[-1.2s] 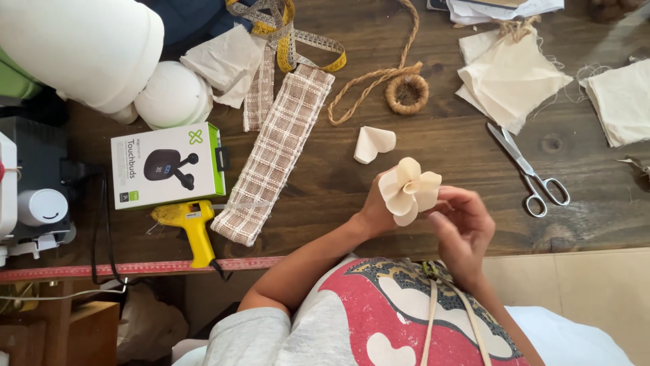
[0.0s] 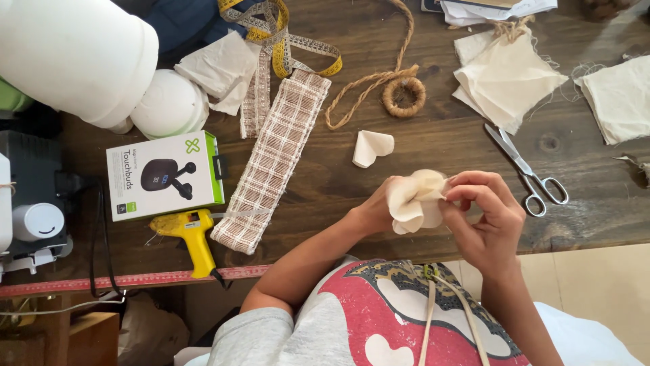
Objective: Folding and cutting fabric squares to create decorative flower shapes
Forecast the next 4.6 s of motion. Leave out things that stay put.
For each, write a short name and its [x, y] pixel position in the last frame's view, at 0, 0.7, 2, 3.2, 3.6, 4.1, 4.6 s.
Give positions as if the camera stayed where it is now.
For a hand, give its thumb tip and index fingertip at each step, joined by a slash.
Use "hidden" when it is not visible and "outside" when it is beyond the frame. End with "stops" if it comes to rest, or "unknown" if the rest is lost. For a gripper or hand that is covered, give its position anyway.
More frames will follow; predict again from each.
cream fabric flower cutout: [417, 199] [418, 215] [325, 194] [344, 159] [344, 159] [344, 159] hidden
cream fabric flower cutout: [372, 147] [372, 147] [372, 147] [414, 147] [428, 165] [424, 161] [345, 158]
left hand: [423, 209]/[415, 204] [425, 220]/[416, 214] [321, 196]/[320, 190] [407, 179]/[384, 141] [433, 191]/[416, 158] [413, 176]/[416, 160] [325, 159]/[317, 144]
right hand: [441, 194]/[445, 198] [426, 188]/[428, 194] [395, 161]/[394, 144] [426, 153]/[428, 153] [437, 162]/[435, 170] [426, 167]/[426, 162] [363, 140]/[367, 141]

